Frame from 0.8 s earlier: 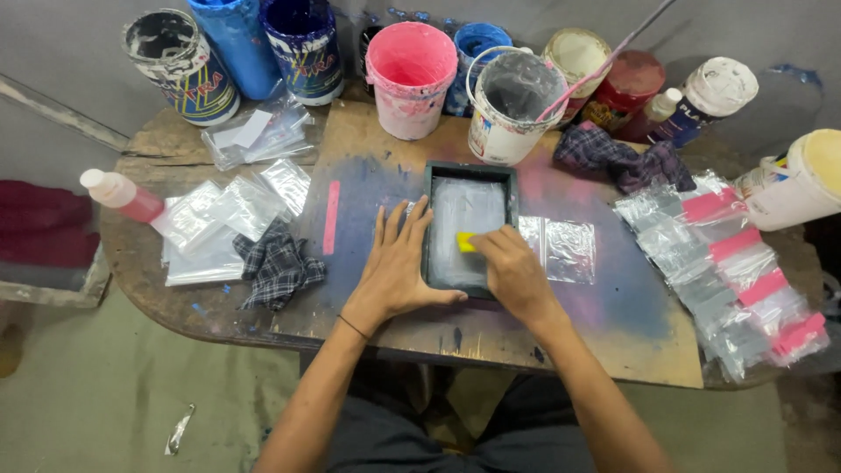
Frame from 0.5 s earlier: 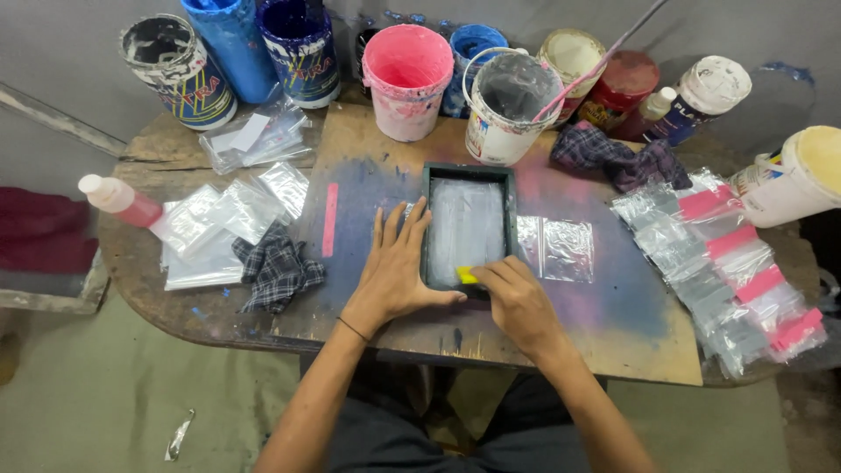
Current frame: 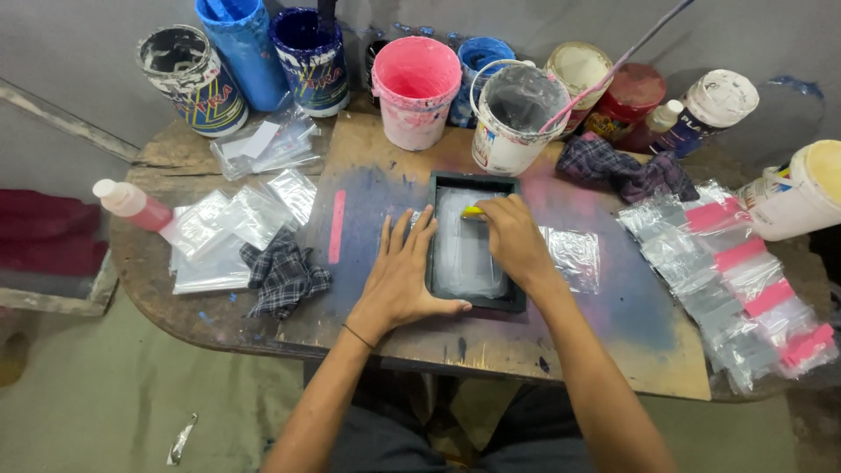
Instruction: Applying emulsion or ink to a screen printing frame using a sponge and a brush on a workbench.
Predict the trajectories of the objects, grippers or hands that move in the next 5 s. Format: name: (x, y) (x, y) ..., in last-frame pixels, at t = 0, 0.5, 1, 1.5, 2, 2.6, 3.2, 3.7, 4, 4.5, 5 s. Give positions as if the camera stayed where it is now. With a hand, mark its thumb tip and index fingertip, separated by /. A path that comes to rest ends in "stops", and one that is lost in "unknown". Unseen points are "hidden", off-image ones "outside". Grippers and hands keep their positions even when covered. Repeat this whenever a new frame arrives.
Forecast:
small yellow squeegee: (473, 212) (468, 252) (475, 284) (484, 209) (484, 272) (473, 217) (466, 270) (478, 238) (468, 204) (467, 270) (475, 230)
right hand: (484, 214)/(474, 211) (487, 262)/(466, 255) (494, 288)/(478, 288) (497, 212)/(488, 209) (505, 281)/(490, 275) (479, 222)/(476, 217) (483, 279)/(469, 274) (490, 241)/(484, 244) (477, 205)/(472, 205) (486, 276)/(471, 275) (482, 234)/(479, 226)

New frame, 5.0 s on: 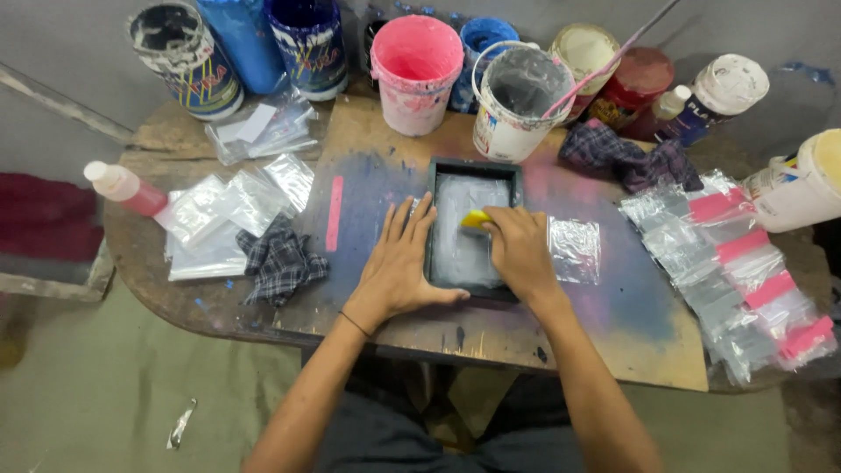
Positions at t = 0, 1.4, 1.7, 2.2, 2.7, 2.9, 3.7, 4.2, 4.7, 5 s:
small yellow squeegee: (476, 218) (475, 197) (473, 212) (477, 274) (472, 197) (471, 207) (482, 261) (483, 201) (476, 270) (480, 221)
right hand: (483, 222)/(480, 214) (483, 199)/(478, 195) (483, 218)/(475, 216) (494, 274)/(486, 276) (481, 198)/(478, 196) (481, 209)/(476, 208) (500, 261)/(487, 268) (492, 201)/(488, 203) (495, 278)/(482, 276) (490, 222)/(486, 221)

